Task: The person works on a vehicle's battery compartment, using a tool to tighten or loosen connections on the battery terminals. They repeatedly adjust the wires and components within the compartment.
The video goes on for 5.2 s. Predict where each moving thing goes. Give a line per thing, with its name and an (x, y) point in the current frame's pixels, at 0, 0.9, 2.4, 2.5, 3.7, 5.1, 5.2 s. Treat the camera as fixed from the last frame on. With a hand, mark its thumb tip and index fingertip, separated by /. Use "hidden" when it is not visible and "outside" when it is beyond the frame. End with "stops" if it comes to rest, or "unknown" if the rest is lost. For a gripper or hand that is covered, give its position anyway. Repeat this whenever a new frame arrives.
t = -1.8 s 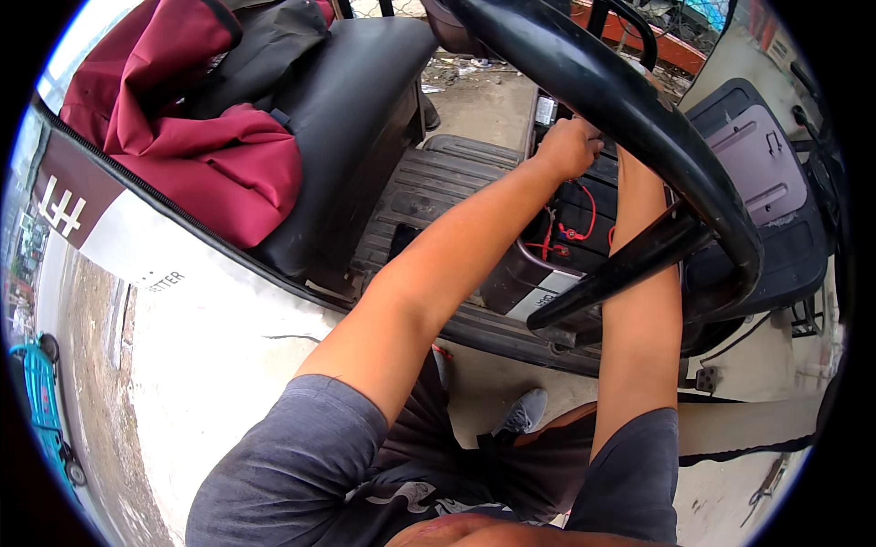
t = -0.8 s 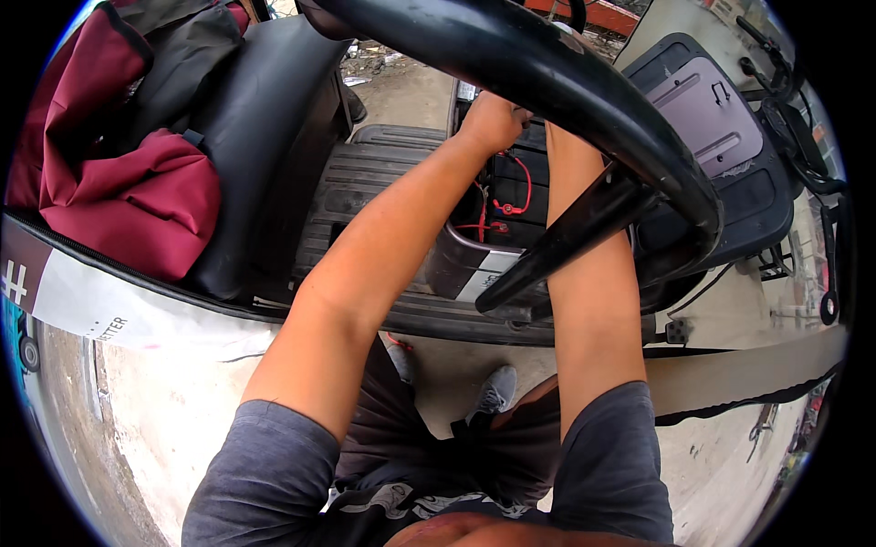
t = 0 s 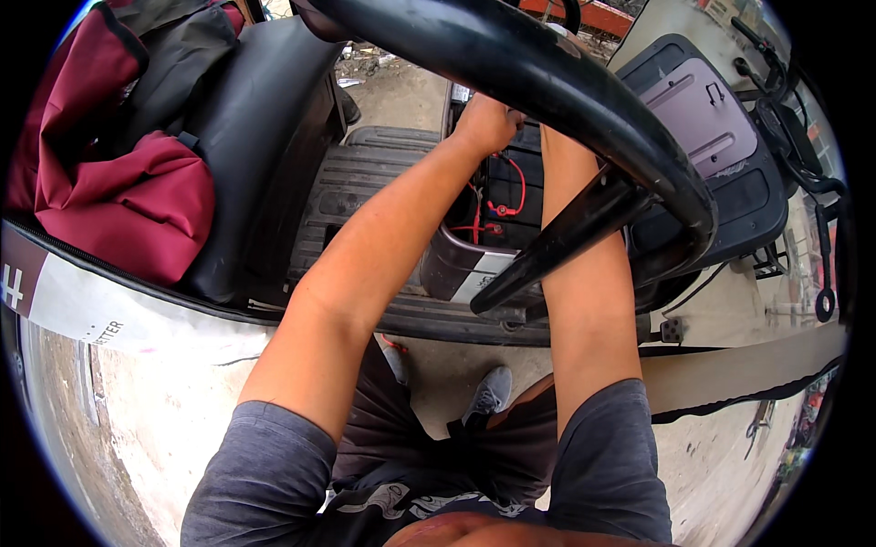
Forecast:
long screwdriver with gray-green handle: hidden (523, 114) (568, 106) (565, 104) (561, 109) (570, 146) (573, 148)
left hand: (516, 114)/(521, 104) (478, 91)/(487, 87) (315, 386)/(318, 385) (316, 388)/(319, 387) (336, 382)/(332, 381) (333, 408)/(332, 404) (337, 407)/(336, 401)
right hand: (524, 34)/(524, 44) (524, 78)/(532, 67) (538, 100)/(548, 100) (537, 100)/(546, 99) (567, 97)/(558, 82) (527, 148)/(543, 140) (525, 151)/(542, 142)

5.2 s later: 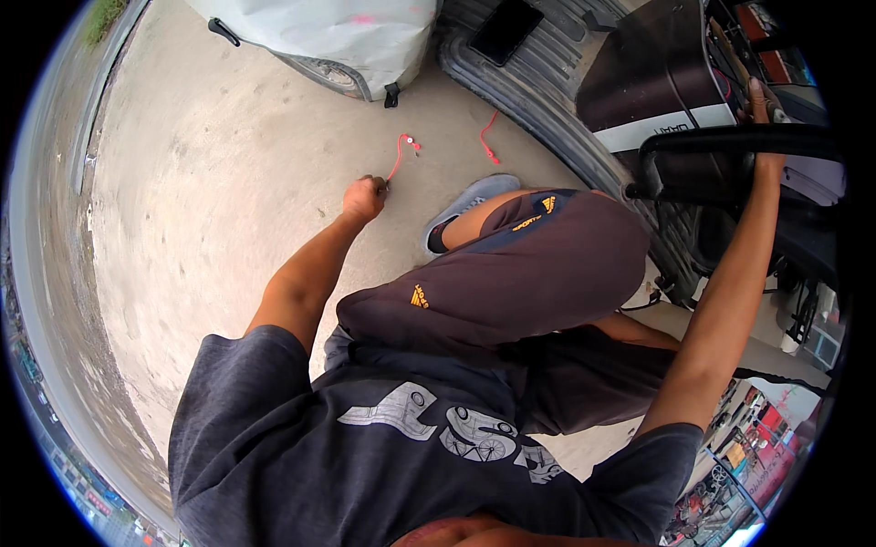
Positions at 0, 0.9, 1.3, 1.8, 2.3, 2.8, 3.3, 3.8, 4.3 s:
long screwdriver with gray-green handle: (771, 109) (771, 117) (767, 119) (767, 120) (755, 107) (758, 103) (759, 130) (774, 164) (801, 284)
short red battery jumper wire: (483, 138) (483, 138) (483, 138) (483, 138) (482, 155) (478, 129) (548, 58) (722, 51) (777, 73)
left hand: (381, 194)/(382, 189) (408, 160)/(406, 155) (408, 161)/(405, 158) (458, 143)/(459, 147) (476, 143)/(464, 137) (456, 139)/(450, 148) (459, 62)/(449, 83) (591, 12)/(574, 29) (659, 14)/(634, 32)
right hand: (745, 78)/(747, 85) (746, 79)/(747, 82) (747, 83)/(746, 85) (743, 82)/(743, 85) (741, 85)/(746, 89) (749, 89)/(756, 98) (749, 104)/(766, 102) (774, 138)/(773, 138) (811, 305)/(804, 280)

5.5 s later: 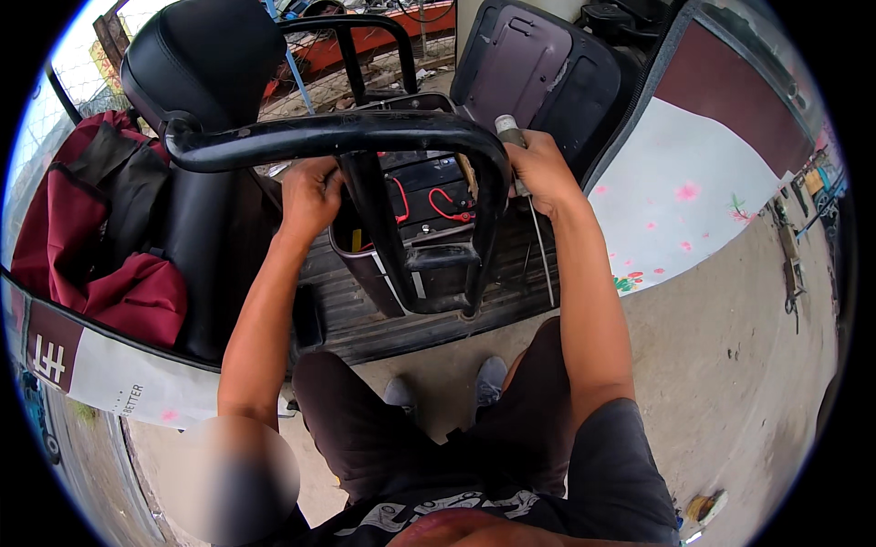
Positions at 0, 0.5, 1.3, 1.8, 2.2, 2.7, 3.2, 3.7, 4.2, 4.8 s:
long screwdriver with gray-green handle: (523, 185) (476, 134) (473, 127) (469, 131) (462, 135) (456, 130) (473, 130) stops
short red battery jumper wire: hidden hidden (365, 132) hidden hidden hidden (432, 122) (406, 125) hidden hidden
left hand: (341, 171)/(338, 171) (361, 173)/(361, 160) (373, 160)/(377, 147) (391, 162)/(389, 157) (406, 165)/(405, 166) (419, 136)/(427, 143) (366, 119)/(381, 121) (336, 133)/(353, 135) (365, 149)/(368, 160) (357, 134)/(355, 129)
right hand: (494, 145)/(494, 152) (454, 142)/(463, 147) (457, 141)/(459, 140) (458, 147)/(465, 146) (448, 153)/(459, 148) (441, 148)/(446, 151) (453, 138)/(463, 143) (466, 109)/(459, 126) (453, 146)/(465, 142) (457, 146)/(467, 143)

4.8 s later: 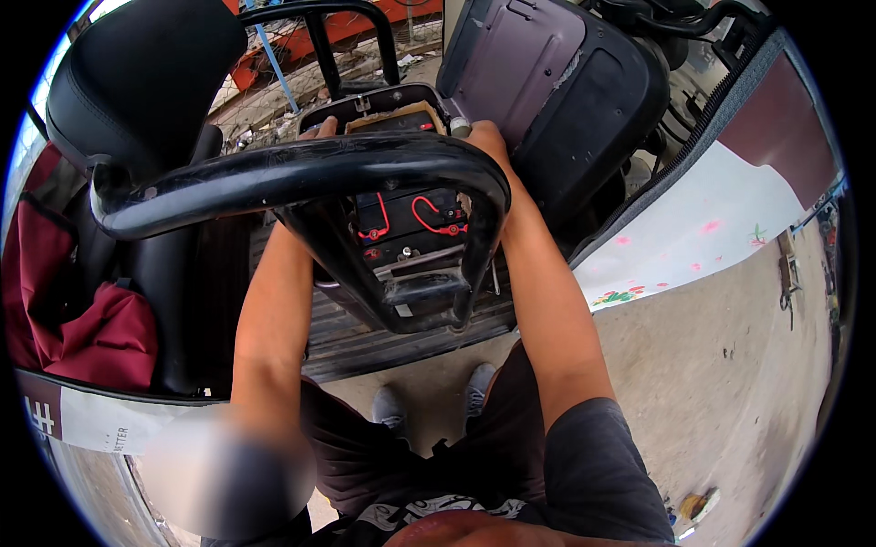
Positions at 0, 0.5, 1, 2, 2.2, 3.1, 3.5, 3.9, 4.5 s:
left hand: (336, 132)/(334, 126) (349, 113)/(355, 104) (425, 116)/(428, 119) (443, 144)/(435, 142) (433, 152)/(424, 145) (446, 148)/(444, 141) (442, 144)/(440, 135) stops

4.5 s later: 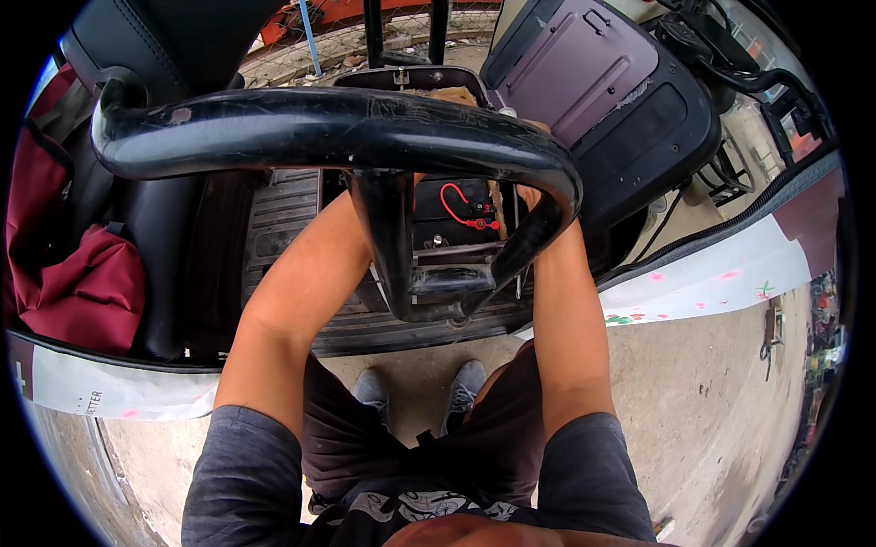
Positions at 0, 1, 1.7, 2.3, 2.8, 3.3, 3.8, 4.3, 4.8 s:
long screwdriver with gray-green handle: (508, 112) (519, 118) (509, 119) (567, 71) (508, 57) (508, 60) (507, 64) (512, 65) (495, 74)
short red battery jumper wire: hidden hidden hidden hidden (405, 129) (405, 128) (424, 126) (420, 125) (411, 123)
left hand: (484, 135)/(487, 128) (483, 134)/(472, 129) (473, 142)/(463, 136) (469, 148)/(459, 142) (466, 149)/(457, 142) (463, 151)/(454, 144) (464, 150)/(456, 142) (473, 146)/(466, 139) (471, 147)/(463, 139)
right hand: (498, 130)/(502, 137) (492, 128)/(498, 139) (496, 132)/(503, 144) (579, 5)/(576, 14) (493, 29)/(512, 23) (496, 38)/(511, 31) (495, 42)/(509, 34) (494, 38)/(508, 30) (482, 43)/(494, 33)

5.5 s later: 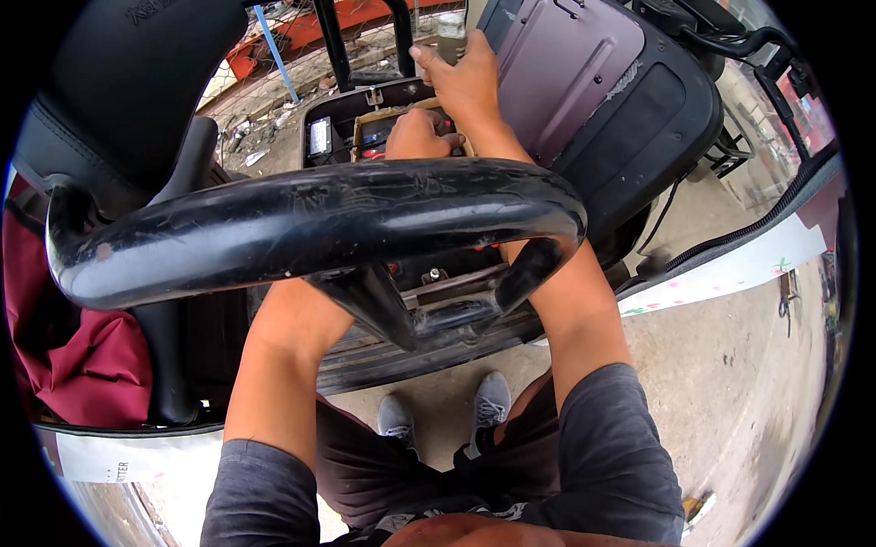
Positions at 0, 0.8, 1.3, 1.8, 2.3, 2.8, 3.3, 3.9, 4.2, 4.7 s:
long screwdriver with gray-green handle: (449, 57) (436, 76) (450, 79) (447, 76) (457, 78) (453, 80) (454, 80) (449, 82) (455, 83) (447, 82)
left hand: (457, 142)/(443, 136) (450, 137)/(433, 139) (463, 139)/(444, 146) (455, 129)/(449, 126) (460, 123)/(453, 116) (457, 129)/(446, 126) (458, 130)/(441, 129) stops
right hand: (417, 44)/(445, 42) (428, 45)/(433, 40) (433, 45)/(438, 46) (439, 36)/(435, 41) (434, 39)/(438, 39) (443, 33)/(442, 35) (449, 31)/(448, 37) (441, 33)/(449, 33) (447, 32)/(449, 34) (449, 29)/(440, 31)

